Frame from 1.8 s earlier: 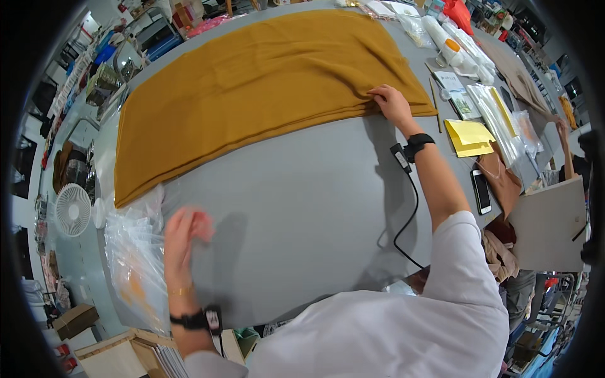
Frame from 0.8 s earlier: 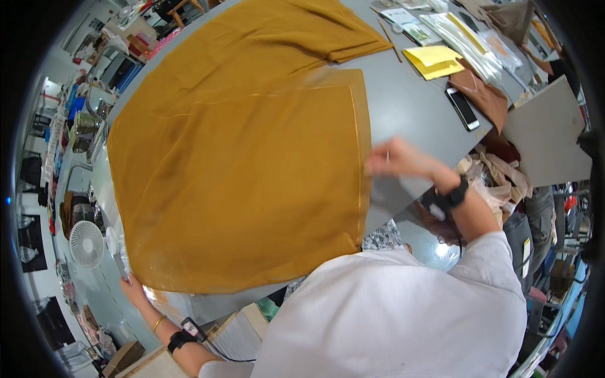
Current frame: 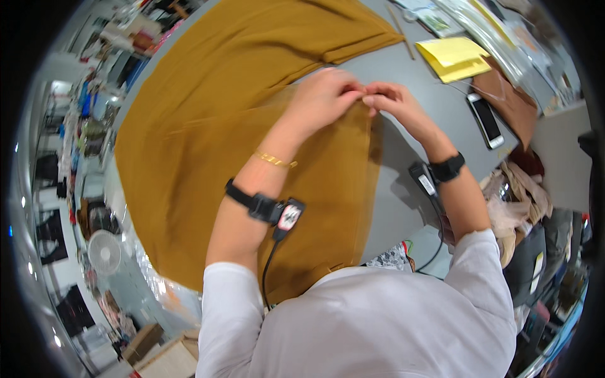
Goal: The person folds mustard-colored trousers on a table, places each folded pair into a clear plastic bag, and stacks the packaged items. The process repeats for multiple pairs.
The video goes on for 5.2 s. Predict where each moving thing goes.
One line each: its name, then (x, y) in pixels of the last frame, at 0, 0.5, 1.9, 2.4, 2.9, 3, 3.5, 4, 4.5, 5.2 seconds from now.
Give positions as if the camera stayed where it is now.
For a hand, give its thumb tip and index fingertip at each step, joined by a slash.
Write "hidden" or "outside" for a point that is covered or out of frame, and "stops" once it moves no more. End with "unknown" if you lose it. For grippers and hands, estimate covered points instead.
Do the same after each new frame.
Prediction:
mustard-colored garment: (284, 189) (269, 214) (231, 255) (173, 294) (152, 232) (135, 232) (113, 335) (238, 228) (240, 258) (256, 239)
left hand: (364, 96)/(356, 93) (221, 131)/(235, 112) (239, 224)/(238, 227) (111, 335)/(104, 331) (75, 291)/(66, 286) (59, 308)/(49, 304) outside (306, 306)/(304, 300) (213, 296)/(209, 299) (233, 310)/(228, 306)
right hand: (368, 96)/(363, 96) (469, 191)/(470, 197) (253, 207)/(253, 203) unknown

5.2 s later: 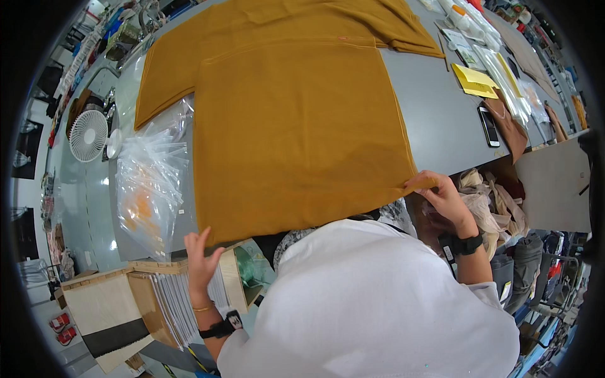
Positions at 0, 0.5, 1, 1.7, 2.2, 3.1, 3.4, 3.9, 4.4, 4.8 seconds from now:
mustard-colored garment: (302, 137) (302, 135) (305, 133) (294, 126) (309, 134) (328, 147) (328, 148) (310, 111) stops
clear plastic zip bag: hidden hidden hidden hidden hidden hidden (147, 204) (141, 197) (282, 192) (300, 181)
left hand: (211, 245)/(207, 237) (171, 184)/(178, 180) (208, 243)/(205, 227) (239, 170)/(220, 140) (237, 144)/(246, 141) (305, 194)/(300, 166) (148, 184)/(145, 186) (154, 175)/(153, 170) (249, 189)/(250, 182) (257, 199)/(260, 190)
right hand: (417, 190)/(412, 187) (418, 117)/(417, 123) (425, 176)/(421, 157) (384, 102)/(391, 98) (338, 98)/(341, 79) (383, 140)/(366, 108) (317, 167)/(304, 137) (272, 140)/(257, 121) (323, 165)/(314, 161) (345, 156)/(334, 143)

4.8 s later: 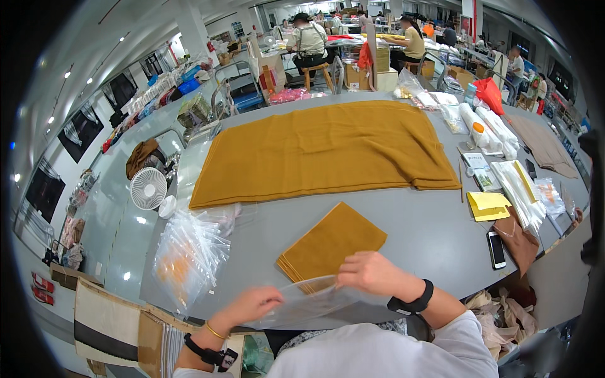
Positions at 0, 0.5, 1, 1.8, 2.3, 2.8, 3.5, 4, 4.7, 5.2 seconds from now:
mustard-colored garment: (333, 246) (334, 254) (348, 273) (298, 255) (293, 250) (280, 249) (293, 248) (295, 254) (285, 257) (282, 279)
clear plastic zip bag: (312, 301) (273, 215) (272, 250) (285, 246) (287, 249) (268, 249) (289, 245) (294, 250) (282, 256) (282, 280)
left hand: (276, 305)/(280, 299) (298, 260)/(289, 237) (303, 287)/(295, 268) (301, 289)/(309, 271) (334, 305)/(319, 277) (271, 302)/(273, 294) (281, 302)/(280, 300) (275, 312)/(277, 310) (311, 284)/(306, 256) (281, 336)/(283, 344)
right hand: (350, 288)/(344, 277) (339, 255)/(342, 229) (336, 275)/(328, 264) (303, 272)/(294, 248) (304, 272)/(291, 260) (308, 307)/(291, 290) (310, 291)/(311, 289) (352, 266)/(350, 263) (314, 271)/(299, 243) (317, 272)/(302, 244)

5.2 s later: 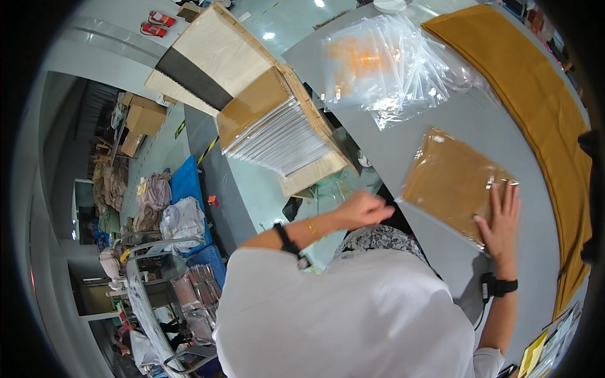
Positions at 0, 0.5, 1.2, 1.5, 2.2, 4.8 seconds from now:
mustard-colored garment: (457, 186) (247, 121) (266, 101) stops
clear plastic zip bag: (457, 188) (247, 123) (268, 103) stops
mustard-colored garment: (539, 109) (539, 109) (539, 109) (566, 160) (572, 204) hidden
left hand: (387, 216)/(378, 221) (222, 145)/(243, 128) (295, 129)/(291, 151) (483, 131)/(472, 148) (478, 61)/(487, 73) unknown
right hand: (473, 215)/(493, 182) (424, 199)/(427, 165) (533, 204)/(536, 203) (561, 216)/(563, 213) (536, 329)/(540, 325) unknown

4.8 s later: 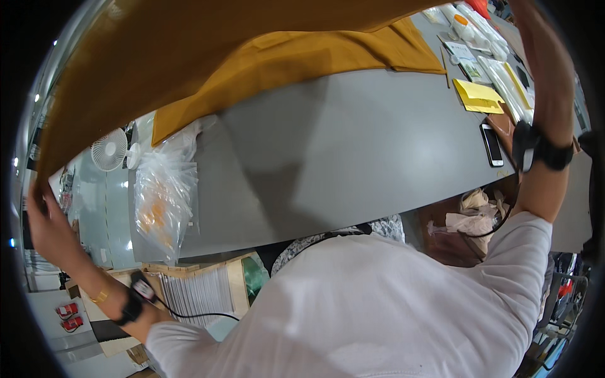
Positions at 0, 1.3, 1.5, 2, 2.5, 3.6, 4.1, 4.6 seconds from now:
mustard-colored garment: (208, 38) (300, 162) (298, 151) (290, 144) (316, 154) (306, 154) (295, 147) (284, 134)
clear plastic zip bag: hidden hidden hidden hidden hidden (161, 215) (169, 201) (268, 162)
left hand: (43, 186)/(34, 182) (213, 258)/(213, 240) (177, 203)/(182, 204) (229, 172)/(220, 156) (247, 168)/(251, 164) (178, 203)/(180, 200) (166, 192)/(162, 195) (248, 204)/(248, 199)
right hand: outside (415, 206)/(408, 193) (400, 122)/(402, 129) (372, 117)/(384, 110) (354, 111)/(358, 90) (306, 161)/(288, 133) (275, 194)/(257, 175) (258, 203)/(240, 197)

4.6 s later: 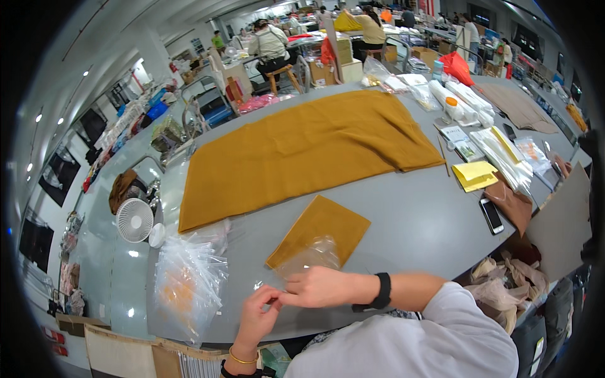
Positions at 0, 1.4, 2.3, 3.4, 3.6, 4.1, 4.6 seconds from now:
mustard-colored garment: (319, 236) (319, 236) (342, 256) (295, 242) (299, 239) (294, 237) (304, 255)
clear plastic zip bag: (302, 266) (209, 220) (291, 250) (294, 234) (298, 233) (299, 234) (308, 255)
left hand: (283, 301)/(283, 297) (185, 261)/(183, 253) (316, 285)/(316, 274) (339, 299)/(330, 274) (329, 303)/(318, 278) (332, 297)/(315, 267) (346, 325)/(343, 300)
right hand: (295, 301)/(279, 296) (326, 257)/(323, 232) (346, 252)/(339, 240) (281, 252)/(270, 246) (270, 248)/(260, 239) (323, 264)/(306, 252) (320, 288)/(301, 275)

